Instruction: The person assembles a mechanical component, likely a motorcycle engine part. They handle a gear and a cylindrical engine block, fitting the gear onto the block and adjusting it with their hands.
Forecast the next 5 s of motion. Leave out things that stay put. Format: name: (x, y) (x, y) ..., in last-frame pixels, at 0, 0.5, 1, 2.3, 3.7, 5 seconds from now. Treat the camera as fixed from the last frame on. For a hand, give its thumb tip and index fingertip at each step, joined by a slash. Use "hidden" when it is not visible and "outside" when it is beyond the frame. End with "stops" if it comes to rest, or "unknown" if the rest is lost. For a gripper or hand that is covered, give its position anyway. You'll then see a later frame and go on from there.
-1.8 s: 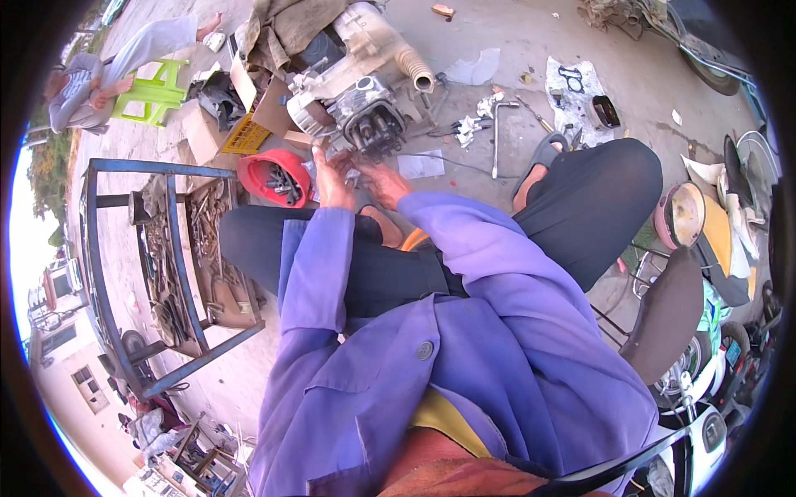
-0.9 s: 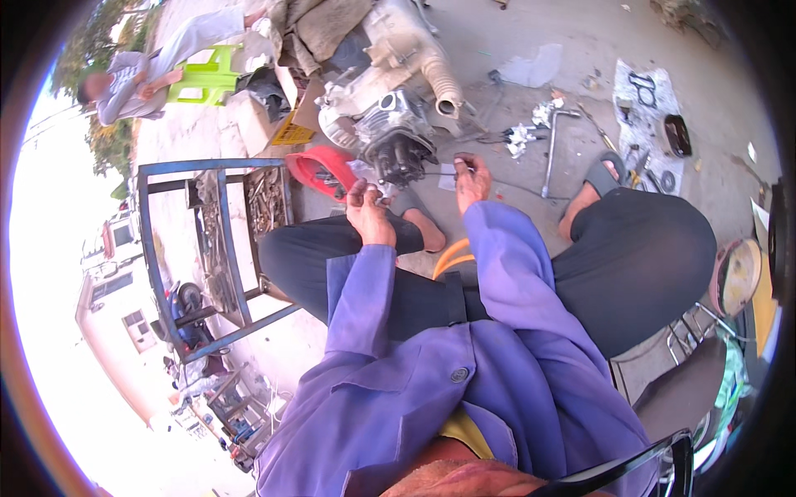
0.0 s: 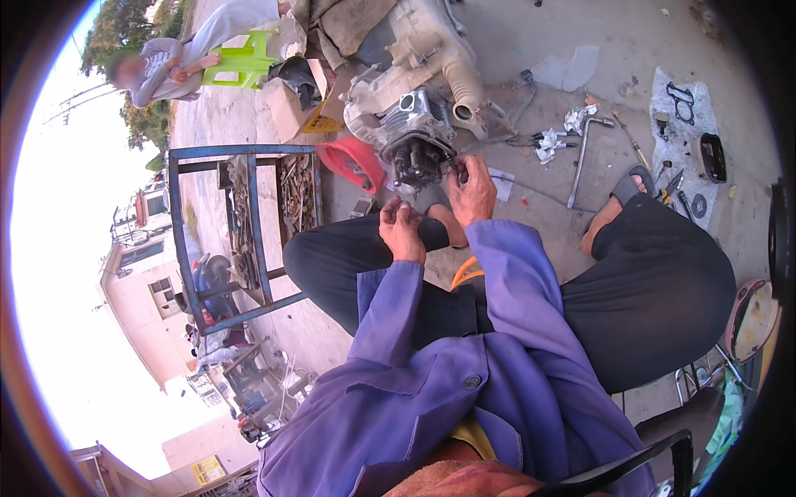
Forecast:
left hand: (404, 203)/(397, 197) (407, 195)/(399, 188) (411, 190)/(403, 182) (412, 184)/(405, 177) (406, 183)/(398, 173) (404, 183)/(390, 175)
right hand: (453, 171)/(459, 162) (445, 168)/(455, 162) (441, 173)/(449, 164) (440, 172)/(444, 163) (450, 168)/(461, 163) (435, 182)/(440, 174)

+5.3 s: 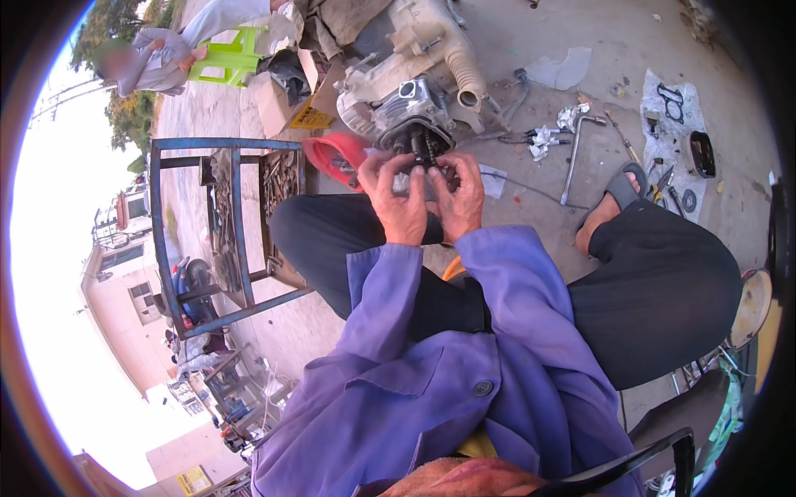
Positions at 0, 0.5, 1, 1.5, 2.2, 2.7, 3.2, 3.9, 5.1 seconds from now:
dark timing chain: (446, 175) (452, 171) (457, 168) (466, 167) (466, 158) (466, 152) (473, 151) (479, 148) (515, 203)
left hand: (417, 170)/(408, 159) (419, 156)/(412, 139) (428, 144)/(420, 130) (432, 136)/(424, 130) (421, 140)/(406, 136) (259, 136)/(263, 131) (262, 130)/(267, 123) (237, 123)/(240, 112) (383, 140)/(363, 92)
right hand: (433, 174)/(440, 163) (434, 168)/(442, 159) (443, 165)/(448, 157) (450, 166)/(454, 158) (450, 163)/(455, 157) (464, 148)/(469, 143) (471, 148)/(478, 148) (473, 149)/(483, 139) (506, 205)/(518, 182)

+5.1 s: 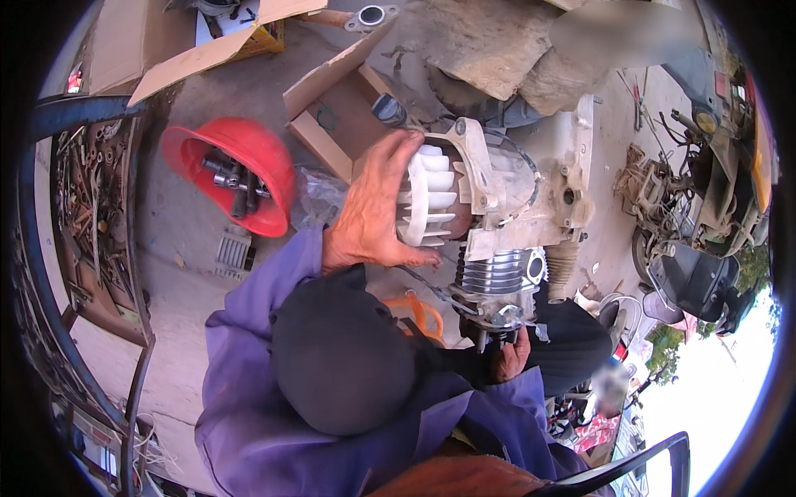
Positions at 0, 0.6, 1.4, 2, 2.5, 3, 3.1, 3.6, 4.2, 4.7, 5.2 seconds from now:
dark timing chain: (510, 337) (510, 337) (508, 344) (506, 340) (507, 342) (509, 332) (510, 330) (514, 317) (514, 311) stops
left hand: (433, 262)/(417, 135) (432, 244)/(423, 137) (433, 251)/(427, 144) (432, 246)/(419, 138) (436, 245)/(418, 136) (432, 240)/(418, 135) (436, 240)/(418, 134) (441, 235)/(412, 129) (423, 229)/(426, 137) (424, 229)/(433, 146) (423, 231)/(436, 148)
right hand: (502, 335)/(507, 312) (505, 339)/(509, 315) (504, 346)/(510, 322) (504, 340)/(509, 316) (506, 341)/(507, 319) (506, 338)/(510, 314) (507, 336)/(511, 315) (503, 327)/(512, 307) (499, 319)/(509, 301) stops

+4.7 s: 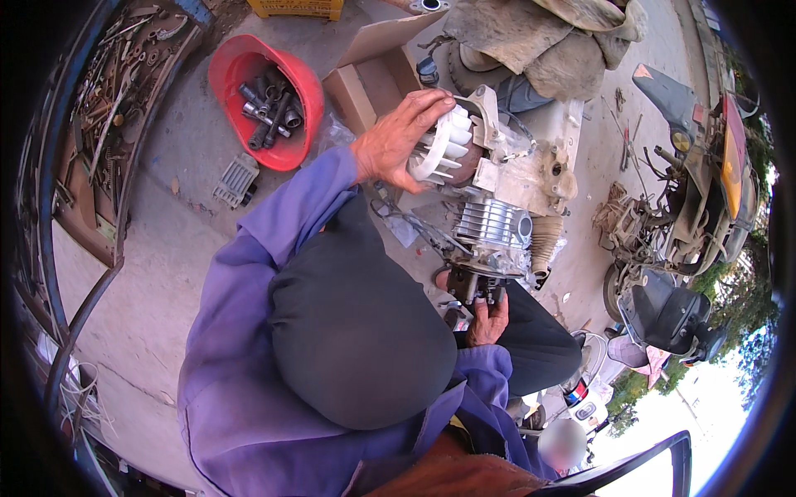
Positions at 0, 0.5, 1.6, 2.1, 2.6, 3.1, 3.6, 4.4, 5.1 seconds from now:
white engine cooling fan: (442, 145) (442, 145) (447, 140) (447, 139) (447, 139) (447, 139) (446, 138) (458, 164) (458, 164)
dark timing chain: (493, 296) (493, 294) (494, 306) (493, 306) (490, 307) (490, 305) (489, 303) (468, 279) (476, 272)
left hand: (428, 182)/(455, 102) (427, 184)/(457, 103) (448, 187)/(438, 100) (450, 181)/(435, 100) (451, 181)/(434, 101) (452, 180)/(431, 97) (452, 176)/(430, 98) (408, 116)/(390, 67) (559, 351)/(616, 323)
right hand: (475, 301)/(493, 283) (475, 299)/(491, 282) (478, 311)/(490, 294) (476, 310)/(487, 297) (473, 311)/(486, 296) (474, 312)/(488, 296) (473, 309)/(486, 294) (461, 287)/(467, 280) (469, 278)/(478, 267)

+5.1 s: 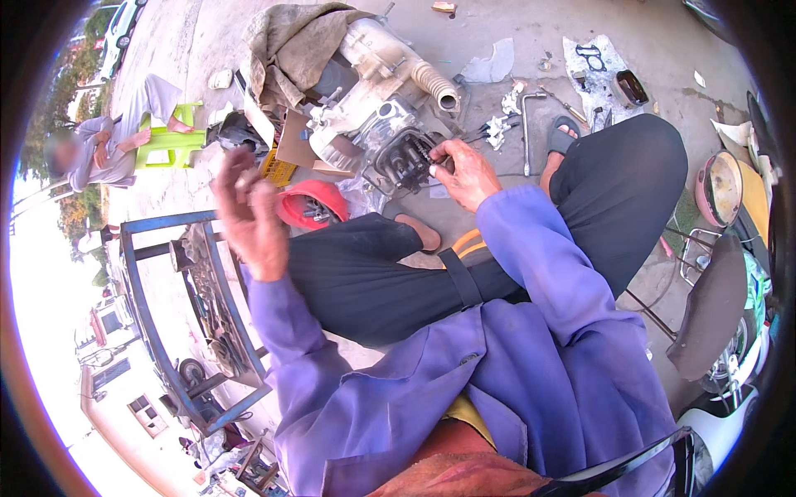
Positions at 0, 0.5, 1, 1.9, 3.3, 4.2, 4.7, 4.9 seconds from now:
dark metal sprocket gear: hidden hidden (635, 128) (635, 128) (642, 126) (461, 110) (398, 123) (393, 128)
dark timing chain: (438, 162) (443, 166) (437, 166) (409, 168) hidden hidden hidden hidden
left hand: (263, 178)/(236, 155) (367, 167)/(362, 153) (425, 174)/(427, 160) (413, 192)/(417, 175) (427, 217)/(426, 193) (436, 115)/(424, 91) (402, 128)/(393, 113) (395, 134)/(387, 120)
right hand: (436, 171)/(437, 157) (438, 173)/(441, 161) (442, 180)/(447, 169) (583, 96)/(588, 94) (646, 132)/(649, 133) (499, 82)/(497, 76) (440, 107)/(443, 100) (431, 115)/(433, 109)

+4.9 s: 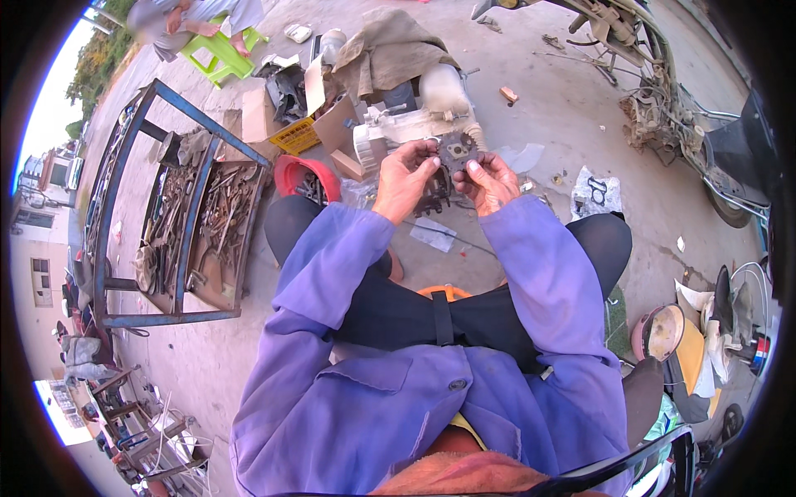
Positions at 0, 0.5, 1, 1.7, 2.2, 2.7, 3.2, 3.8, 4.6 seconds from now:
dark metal sprocket gear: (458, 152) (498, 157) (480, 188) (476, 192) (473, 194) (471, 194) (466, 190) (461, 191) (448, 208)
dark timing chain: hidden hidden hidden hidden (448, 199) (446, 195) (438, 193) (430, 194) (426, 205)
left hand: (436, 162)/(435, 149) (423, 167)/(422, 151) (416, 164)/(419, 152) (426, 170)/(429, 156) (450, 226)/(467, 177) (451, 221)/(466, 185) (445, 219)/(452, 175) (441, 220)/(445, 179) (428, 233)/(435, 200)
right hand: (470, 164)/(473, 160) (503, 170)/(505, 168) (471, 213)/(473, 212) (466, 212)/(465, 212) (465, 211)/(466, 210) (460, 213)/(461, 208) (458, 212)/(449, 203) (454, 214)/(450, 202) (443, 228)/(437, 217)

